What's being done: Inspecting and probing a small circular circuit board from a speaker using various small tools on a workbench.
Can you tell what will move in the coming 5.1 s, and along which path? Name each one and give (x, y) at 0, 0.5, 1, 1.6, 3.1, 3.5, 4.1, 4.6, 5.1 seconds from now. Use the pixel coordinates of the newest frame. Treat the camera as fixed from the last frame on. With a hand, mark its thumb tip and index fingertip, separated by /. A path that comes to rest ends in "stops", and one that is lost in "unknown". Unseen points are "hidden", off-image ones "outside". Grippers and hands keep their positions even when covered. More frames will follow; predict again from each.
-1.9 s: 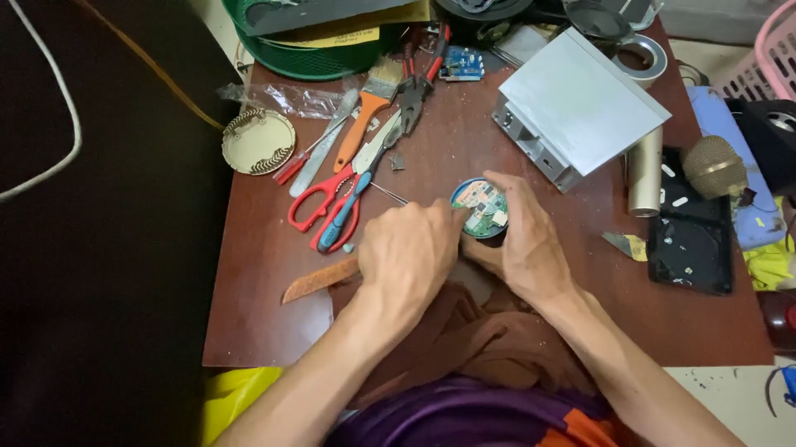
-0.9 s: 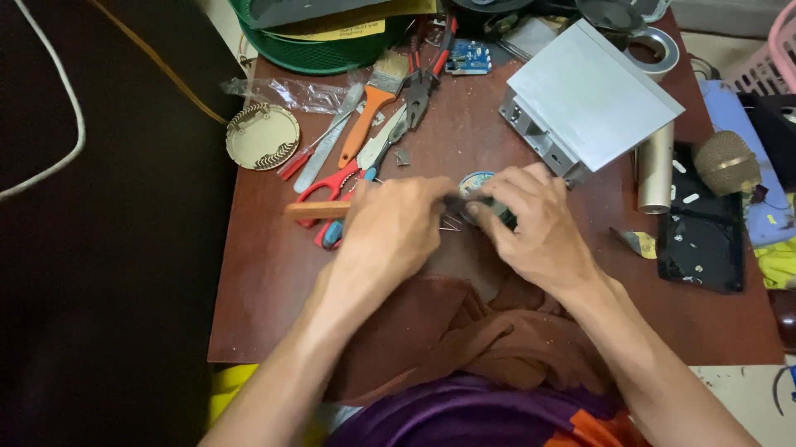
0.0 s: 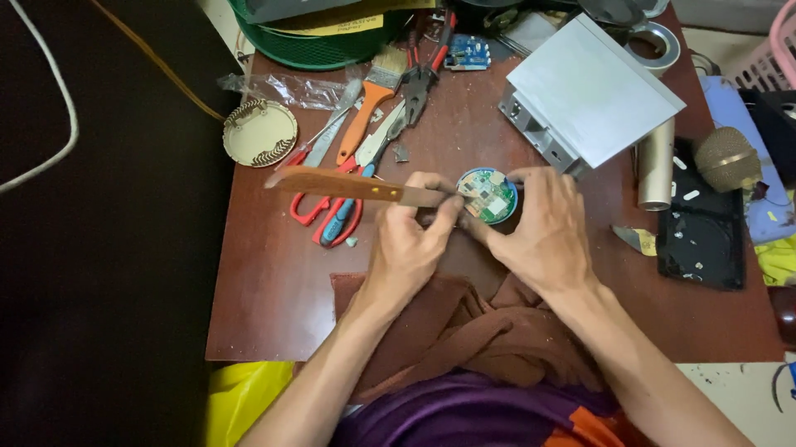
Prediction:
wooden-handled knife: (371, 189) (381, 187) (389, 194) (414, 236) (409, 202) (419, 204) (426, 214) (431, 229) (392, 250)
left hand: (457, 200)/(458, 193) (468, 204)/(467, 209) (465, 205)/(468, 200) (473, 213)/(472, 213) (472, 189)/(471, 186) (472, 189)/(472, 191) (469, 193)/(466, 197) (474, 202)/(476, 204) (458, 208)/(464, 207)
right hand: (468, 223)/(512, 177) (483, 235)/(494, 165) (476, 235)/(482, 165) (486, 240)/(483, 165) (465, 221)/(503, 176) (463, 222)/(502, 176) (466, 228)/(501, 177) (462, 224)/(501, 174) (481, 222)/(500, 153)

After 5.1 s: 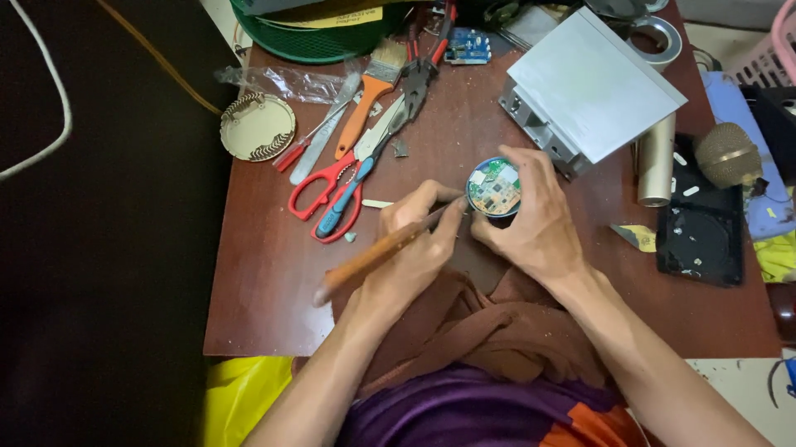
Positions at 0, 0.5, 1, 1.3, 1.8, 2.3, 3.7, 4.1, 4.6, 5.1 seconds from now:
wooden-handled knife: (391, 246) (413, 261) (419, 272) (430, 277) (441, 285) (444, 280) (438, 277) (428, 261) (427, 266) (427, 267)
left hand: (457, 203)/(464, 202) (468, 201)/(473, 208) (469, 208)/(469, 215) (471, 207)/(471, 211) (476, 210)/(472, 217) (479, 206)/(473, 214) (477, 203)/(474, 209) stops
right hand: (480, 218)/(499, 149) (474, 221)/(499, 158) (470, 222)/(500, 159) (476, 216)/(498, 160) (500, 198)/(500, 159) (493, 203)/(497, 158) (473, 222)/(502, 163) (464, 226)/(500, 161) stops

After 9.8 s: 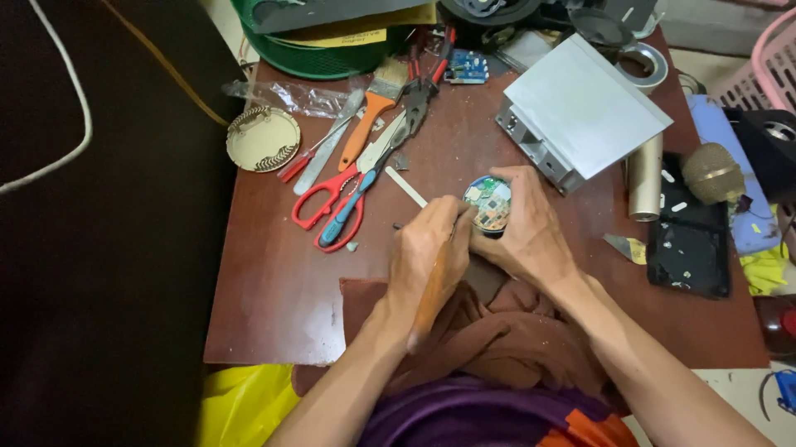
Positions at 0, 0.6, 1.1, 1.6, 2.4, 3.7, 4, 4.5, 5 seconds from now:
wooden-handled knife: (438, 276) (432, 274) (432, 276) (427, 270) (406, 260) (414, 265) (425, 274) (421, 272) (416, 276)
right hand: (466, 223)/(492, 176) (464, 228)/(492, 176) (458, 235)/(492, 177) stops

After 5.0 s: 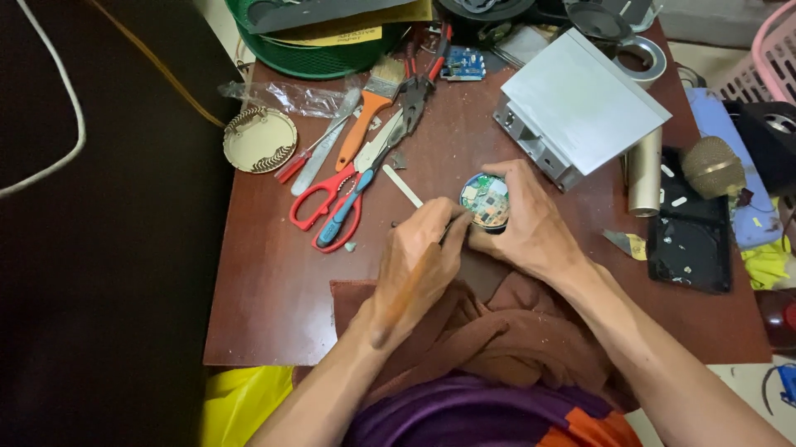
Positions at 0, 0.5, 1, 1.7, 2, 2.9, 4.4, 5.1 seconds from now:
wooden-handled knife: (415, 274) (415, 274) (411, 270) (412, 275) (412, 271) (414, 240) (397, 232) (404, 213)
small round speaker with circuit board: (485, 201) (485, 202) (484, 203) (484, 204) (485, 202) (497, 218) (483, 207) (482, 207)
left hand: (468, 213)/(463, 222) (466, 210)/(464, 221) (462, 208)/(464, 220) (465, 211)/(465, 222) (466, 210)/(467, 221) (477, 216)/(479, 217) (459, 208)/(458, 211) (460, 214)/(455, 220)
right hand: (461, 236)/(485, 172) (462, 236)/(486, 173) (462, 236)/(486, 173) (461, 237)/(486, 174) (466, 237)/(486, 173) (480, 238)/(498, 187) (462, 230)/(486, 179) (468, 238)/(478, 177)

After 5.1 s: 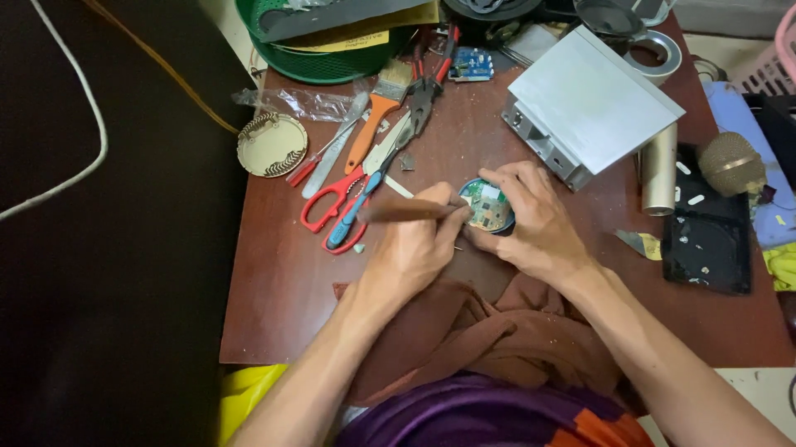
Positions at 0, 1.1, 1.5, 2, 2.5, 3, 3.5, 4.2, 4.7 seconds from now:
wooden-handled knife: (408, 212) (411, 231) (399, 221) (402, 217) (425, 254) (426, 263) (421, 267) (431, 278) (446, 280)

